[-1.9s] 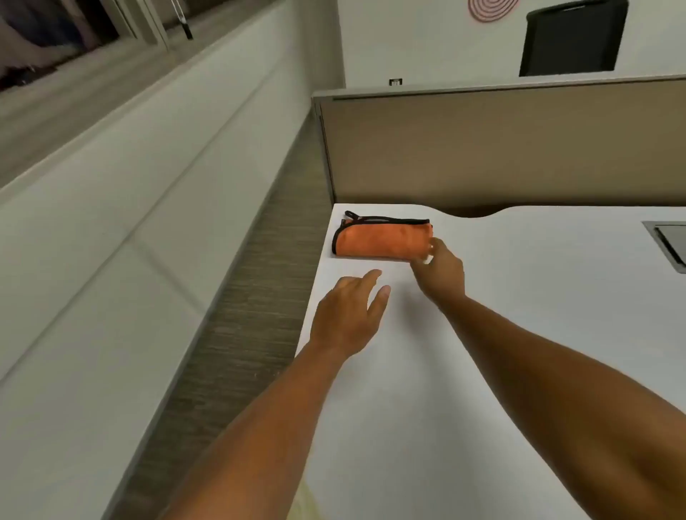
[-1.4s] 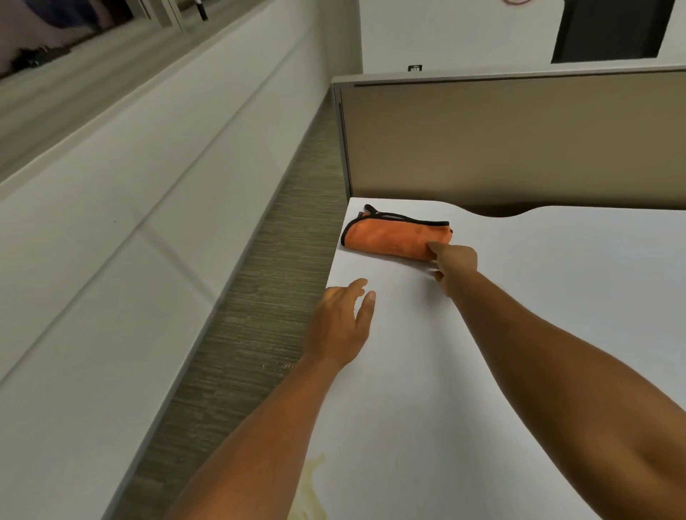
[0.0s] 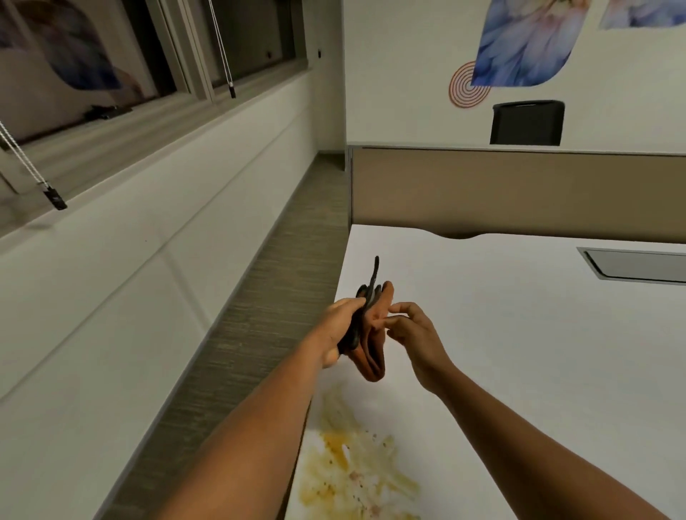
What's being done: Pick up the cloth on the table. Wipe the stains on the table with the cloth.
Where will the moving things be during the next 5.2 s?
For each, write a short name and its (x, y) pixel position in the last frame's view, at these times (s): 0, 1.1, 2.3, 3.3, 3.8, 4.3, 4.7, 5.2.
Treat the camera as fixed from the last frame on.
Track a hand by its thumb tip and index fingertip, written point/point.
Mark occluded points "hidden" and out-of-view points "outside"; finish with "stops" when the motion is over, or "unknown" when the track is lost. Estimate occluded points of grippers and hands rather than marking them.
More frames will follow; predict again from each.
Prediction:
orange cloth with black trim: (370, 327) (402, 413) (498, 404) (414, 426) (391, 392) (362, 380) (356, 375) (353, 381)
left hand: (367, 301)/(374, 306) (384, 350)/(381, 364) (401, 355)/(401, 331) (374, 348)/(380, 326) (368, 325)/(371, 306) stops
right hand: (385, 322)/(384, 313) (411, 373)/(394, 385) (464, 396)/(457, 364) (406, 447)/(395, 408) (397, 398)/(393, 371) (356, 395)/(341, 369) (347, 384)/(336, 360) (350, 395)/(332, 368)

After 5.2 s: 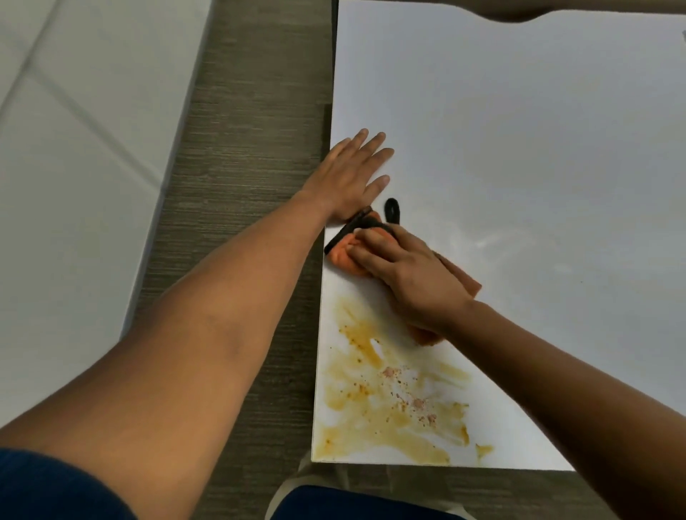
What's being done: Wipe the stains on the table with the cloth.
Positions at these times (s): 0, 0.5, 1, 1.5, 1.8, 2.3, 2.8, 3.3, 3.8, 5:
orange cloth with black trim: (399, 278) (395, 286) (433, 317) (435, 312) (445, 286) (446, 241) (458, 244) (407, 275) (391, 304) (558, 350)
left hand: (386, 176)/(388, 147) (391, 185)/(387, 148) (390, 206)/(379, 168) (388, 207)/(381, 170) (385, 204)/(381, 170) (378, 196)/(378, 165) (366, 174)/(368, 144) (366, 172)/(369, 146) (364, 176)/(365, 147) (417, 223)/(417, 188)
right hand: (376, 280)/(347, 246) (376, 289)/(341, 258) (422, 316)/(386, 291) (423, 305)/(389, 280) (427, 284)/(397, 257) (432, 231)/(412, 203) (444, 238)/(424, 207) (387, 268)/(358, 240) (374, 308)/(338, 285) (553, 338)/(546, 297)

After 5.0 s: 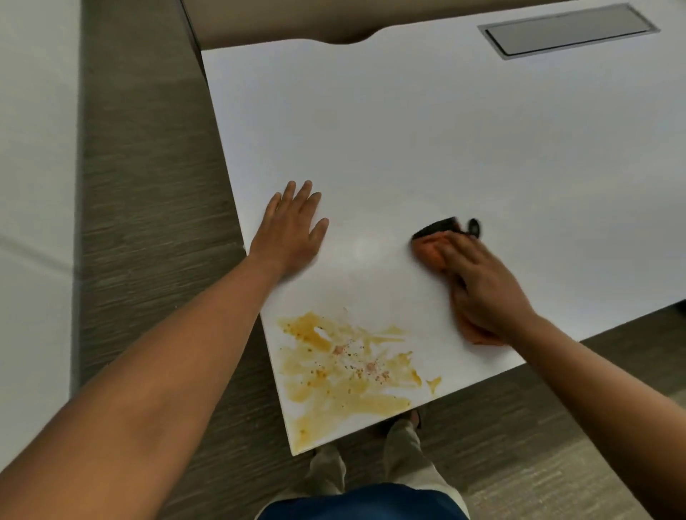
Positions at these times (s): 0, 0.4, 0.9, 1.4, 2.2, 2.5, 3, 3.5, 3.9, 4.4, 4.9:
orange cloth with black trim: (463, 282) (401, 260) (487, 241) (386, 267) (384, 300) (455, 311) (432, 371) (395, 335) (444, 277) (384, 357) (386, 360)
left hand: (323, 218)/(315, 191) (322, 220)/(314, 193) (323, 220)/(315, 191) (316, 219)/(314, 193) (317, 217)/(314, 192) (336, 244)/(333, 213) (336, 247)/(335, 218) (333, 244)/(335, 218) (333, 245)/(336, 218) (323, 256)/(329, 232) (333, 246)/(335, 219)
right hand: (456, 274)/(441, 245) (385, 259)/(369, 228) (483, 226)/(480, 202) (375, 264)/(349, 239) (363, 301)/(335, 275) (443, 293)/(420, 267) (414, 367)/(393, 331) (377, 324)/(364, 292) (427, 251)/(420, 228) (367, 338)/(351, 309) (369, 348)/(357, 311)

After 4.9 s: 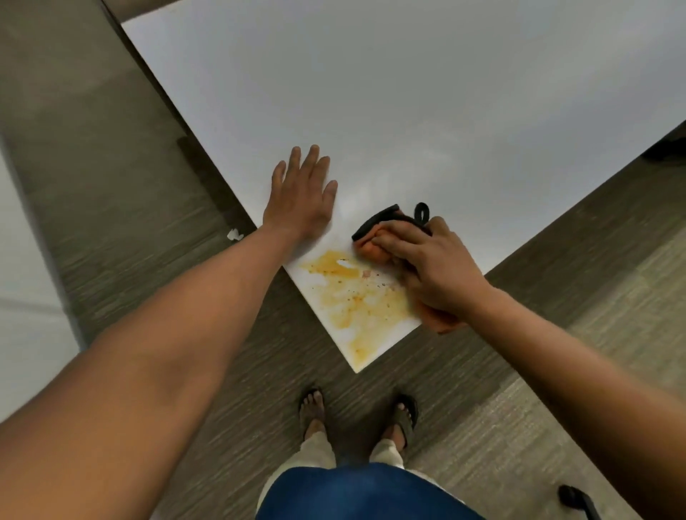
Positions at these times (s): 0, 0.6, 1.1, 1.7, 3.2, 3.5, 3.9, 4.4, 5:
orange cloth with black trim: (413, 268) (397, 257) (381, 277) (385, 297) (410, 331) (375, 325) (425, 337) (409, 298) (357, 274)
left hand: (329, 182)/(322, 158) (314, 180)/(310, 155) (313, 180)/(310, 155) (314, 181)/(309, 155) (357, 216)/(346, 182) (353, 214)/(345, 181) (353, 215)/(345, 182) (348, 210)/(344, 180) (308, 188)/(307, 163)
right hand: (395, 261)/(372, 235) (379, 248)/(352, 230) (359, 273)/(331, 263) (359, 303)/(326, 287) (386, 323)/(368, 294) (348, 303)/(337, 277) (401, 327)/(387, 290) (381, 276)/(371, 254) (325, 257)/(310, 237)

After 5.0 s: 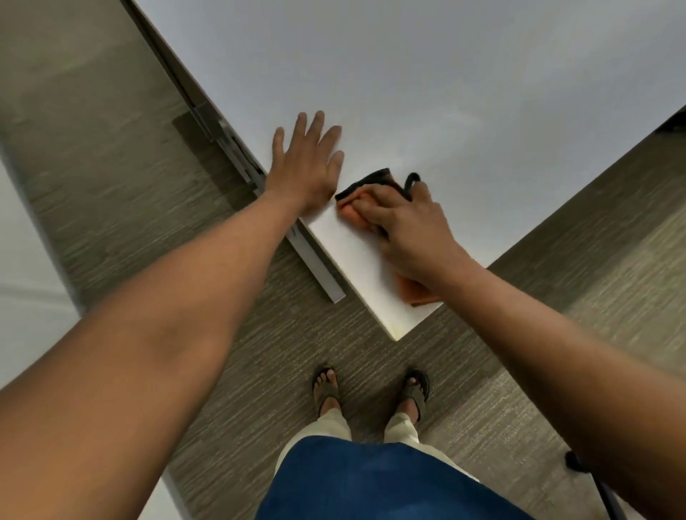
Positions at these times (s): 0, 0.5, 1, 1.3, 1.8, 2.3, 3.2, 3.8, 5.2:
orange cloth with black trim: (394, 238) (368, 252) (478, 251) (461, 271) (486, 276) (423, 291) (371, 206) (462, 218) (335, 227)
left hand: (336, 152)/(332, 127) (333, 149)/(331, 125) (331, 148)/(330, 122) (383, 175)/(371, 140) (380, 177)/(377, 148) (364, 161)/(363, 140) (321, 146)/(324, 116) (323, 143)/(324, 116) (296, 125)/(276, 109)
right hand: (362, 221)/(344, 201) (324, 235)/(320, 219) (452, 233)/(440, 205) (440, 256)/(426, 228) (471, 259)/(452, 229) (402, 283)/(399, 245) (343, 183)/(339, 159) (451, 186)/(455, 156) (304, 204)/(296, 179)

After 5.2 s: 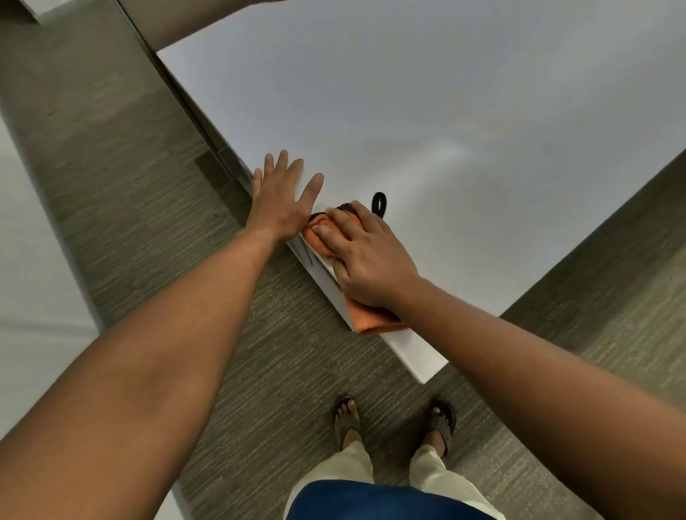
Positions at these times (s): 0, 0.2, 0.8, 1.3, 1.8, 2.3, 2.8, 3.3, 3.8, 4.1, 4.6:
orange cloth with black trim: (358, 272) (384, 292) (472, 312) (503, 385) (543, 352) (504, 343) (511, 338) (518, 323) (517, 334) (525, 337) (529, 319)
left hand: (318, 176)/(298, 160) (350, 185)/(330, 159) (446, 255)/(435, 216) (531, 254)/(518, 226) (524, 269)/(524, 233) (523, 270)/(527, 235) (520, 278)/(530, 243) (512, 278)/(524, 241) (507, 274)/(526, 235) (510, 270)/(513, 233) (528, 284)/(513, 236)
right hand: (327, 252)/(319, 226) (359, 272)/(347, 242) (453, 283)/(453, 250) (504, 359)/(513, 315) (565, 330)/(589, 298) (521, 322)/(543, 293) (528, 319)/(550, 290) (539, 305)/(557, 273) (539, 312)/(548, 277) (528, 313)/(519, 276) (533, 291)/(529, 258)

